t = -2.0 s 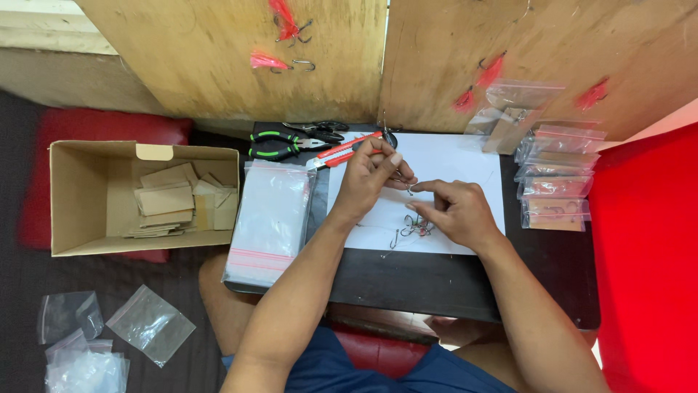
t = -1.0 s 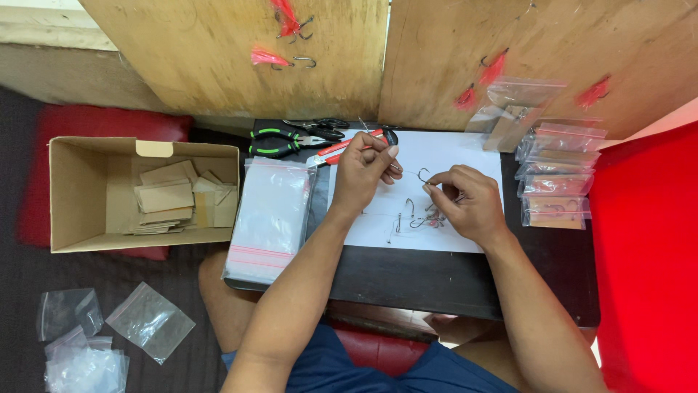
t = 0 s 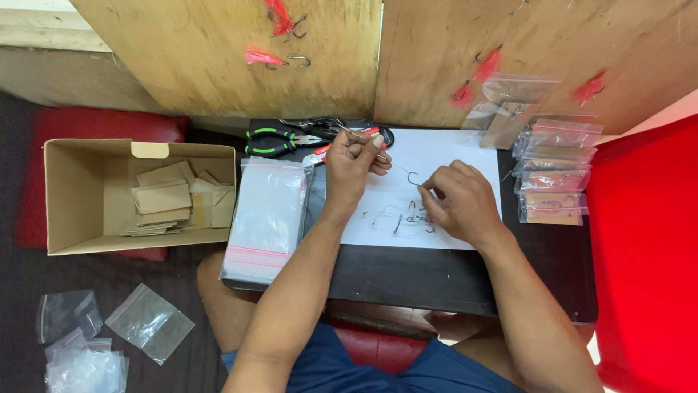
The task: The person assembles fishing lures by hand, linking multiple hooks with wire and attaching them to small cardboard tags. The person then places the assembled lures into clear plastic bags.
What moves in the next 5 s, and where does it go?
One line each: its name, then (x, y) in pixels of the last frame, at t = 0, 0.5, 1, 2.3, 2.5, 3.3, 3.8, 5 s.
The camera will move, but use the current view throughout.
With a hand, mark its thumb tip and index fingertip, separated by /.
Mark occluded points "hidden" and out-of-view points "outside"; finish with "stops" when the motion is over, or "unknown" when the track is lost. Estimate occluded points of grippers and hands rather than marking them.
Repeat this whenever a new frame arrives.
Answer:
fishing rig of hooks linked on thin line: (406, 175) (435, 168) (431, 176) (422, 176) (419, 167) (427, 177) (430, 172) (419, 177)
tangled bunch of fishing hooks: (418, 216) (431, 206) (433, 200) (420, 192) (415, 198) (428, 192) (429, 193) (413, 196)
left hand: (380, 138)/(374, 140) (416, 175)/(410, 149) (426, 191)/(426, 186) (417, 175)/(421, 172) (411, 169)/(416, 167) (419, 183)/(426, 181) (418, 181)/(426, 182) (411, 174)/(419, 174)
right hand: (422, 186)/(428, 190) (434, 176)/(436, 175) (436, 169)/(438, 166) (434, 178)/(433, 178) (423, 187)/(426, 190) (440, 164)/(437, 163) (442, 157)/(445, 157) (428, 174)/(429, 174)

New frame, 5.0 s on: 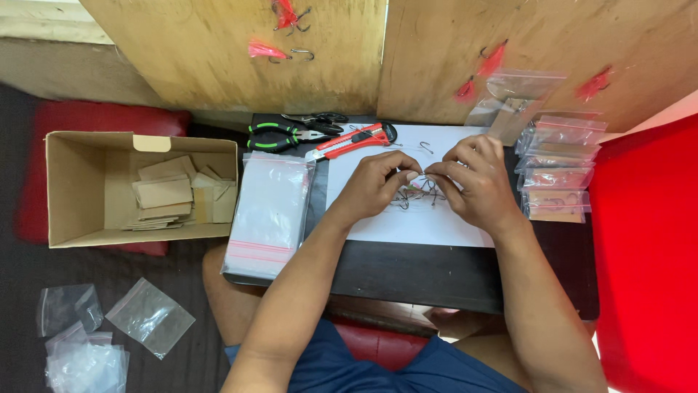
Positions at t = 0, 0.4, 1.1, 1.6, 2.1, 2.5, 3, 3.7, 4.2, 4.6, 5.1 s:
fishing rig of hooks linked on thin line: (422, 174) (420, 173) (412, 163) (383, 166) (385, 165) (396, 171) (392, 171) (389, 171) (389, 176) stops
left hand: (414, 171)/(421, 170) (408, 167)/(415, 168) (402, 160)/(408, 158) (381, 142)/(387, 138) (373, 135)/(381, 134) (380, 140)/(389, 138) (374, 136)/(381, 132) (371, 136)/(377, 131) (381, 142)/(384, 137) (386, 145)/(393, 142) (389, 149)/(395, 148)
right hand: (431, 171)/(432, 171) (431, 170)/(431, 172) (445, 144)/(445, 134) (443, 169)/(446, 166) (422, 180)/(427, 177) (403, 184)/(405, 179) (377, 210)/(391, 202) (401, 197)/(397, 193) (405, 200)/(400, 196) (410, 193)/(404, 190) (410, 199)/(403, 196)

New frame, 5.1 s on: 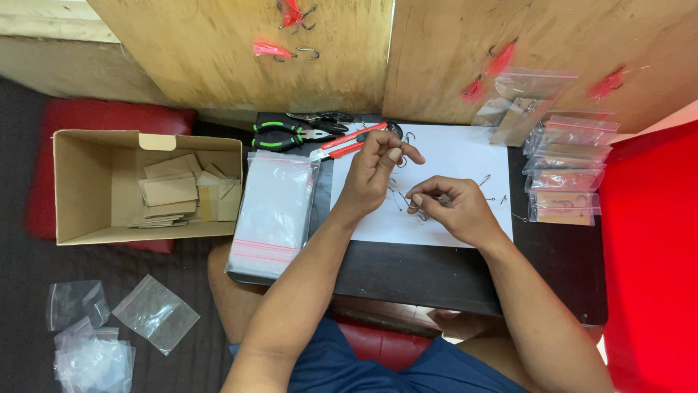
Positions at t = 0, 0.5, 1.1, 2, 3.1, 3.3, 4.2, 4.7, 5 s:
fishing rig of hooks linked on thin line: (397, 180) (397, 186) (387, 176) (392, 152) (400, 181) (397, 179) (419, 217) (408, 227) (409, 223)
tangled bunch of fishing hooks: (425, 207) hidden hidden (436, 205) (421, 166) stops
left hand: (395, 149)/(401, 149) (400, 151)/(405, 153) (367, 132)/(371, 128) (380, 140)/(382, 136) (373, 204)/(384, 199) (324, 193)/(335, 192) (391, 219)/(392, 229) (401, 239)/(399, 240) (388, 232)/(385, 227)
right hand: (415, 200)/(408, 197) (411, 202)/(405, 200) (403, 212)/(396, 209) (448, 213)/(440, 187) (408, 173)/(405, 169) (445, 163)/(437, 155) (489, 206)/(473, 170) (410, 229)/(405, 207) (420, 222)/(415, 212)

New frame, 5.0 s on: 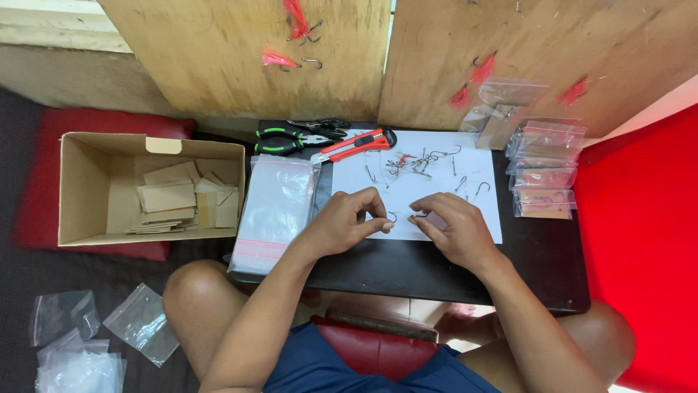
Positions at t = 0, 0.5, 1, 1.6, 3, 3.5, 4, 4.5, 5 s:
fishing rig of hooks linked on thin line: (406, 216) (410, 218) (415, 219) (412, 217) (407, 221) (407, 217) (410, 212) (418, 216) (420, 214)
left hand: (387, 224)/(385, 219) (394, 226)/(396, 225) (389, 224)/(392, 224) (377, 206)/(380, 209) (396, 213)/(400, 216) (398, 209)/(402, 207) (389, 194)/(395, 196) (388, 207)/(389, 193) (394, 202)/(398, 202)
right hand: (416, 217)/(411, 208) (420, 215)/(420, 205) (423, 216)/(416, 213) (422, 205)/(419, 211) (417, 207)/(414, 208) (410, 205)/(410, 207) (424, 216)/(416, 196) (430, 206)/(426, 200) (426, 209)/(421, 209)

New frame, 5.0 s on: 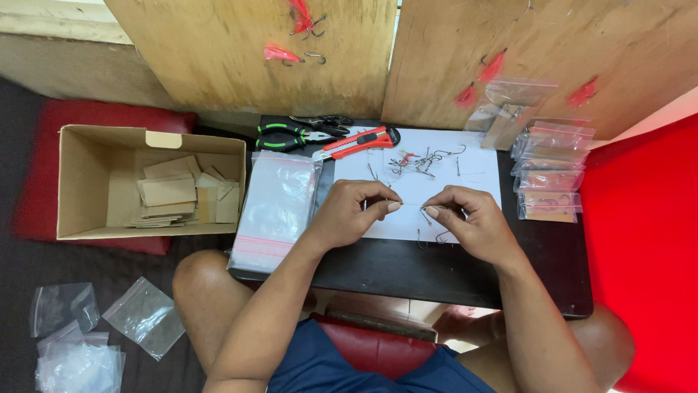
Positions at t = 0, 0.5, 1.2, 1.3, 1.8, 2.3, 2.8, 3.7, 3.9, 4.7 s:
left hand: (397, 202)/(402, 202) (396, 197)/(399, 197) (380, 205)/(394, 168) (408, 215)/(417, 179) (403, 199)/(416, 201) (408, 204)/(409, 206) (387, 197)/(388, 199) (409, 214)/(413, 211) (409, 211)/(412, 209) (401, 206)/(403, 209)
right hand: (430, 210)/(425, 209) (431, 204)/(425, 199) (434, 202)/(430, 197) (431, 203)/(426, 198) (423, 222)/(423, 199) (432, 221)/(425, 221) (447, 212)/(441, 205) (440, 222)/(431, 205) (442, 219)/(434, 207) (441, 224)/(430, 200)

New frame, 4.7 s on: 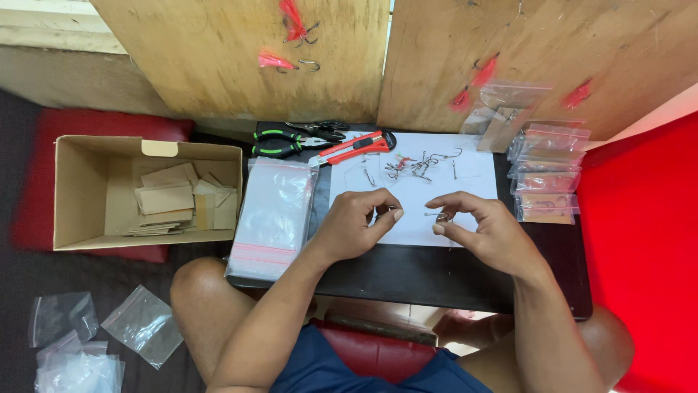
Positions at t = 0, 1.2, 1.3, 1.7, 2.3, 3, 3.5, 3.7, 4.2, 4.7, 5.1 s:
left hand: (398, 211)/(400, 214) (409, 222)/(415, 221) (409, 221)/(415, 220) (403, 215)/(410, 214) (395, 211)/(400, 210) (401, 205)/(406, 205) (405, 211)/(411, 209) (407, 214)/(412, 214) (403, 220)/(403, 234) (396, 222)/(400, 226) (392, 236)/(404, 217)
right hand: (438, 228)/(427, 205) (435, 223)/(426, 201) (434, 221)/(424, 196) (437, 221)/(426, 179) (444, 227)/(443, 219) (417, 234)/(415, 212) (431, 222)/(426, 217) (431, 224)/(428, 222) (431, 227)/(430, 223) (439, 220)/(438, 205) (448, 215)/(445, 209)

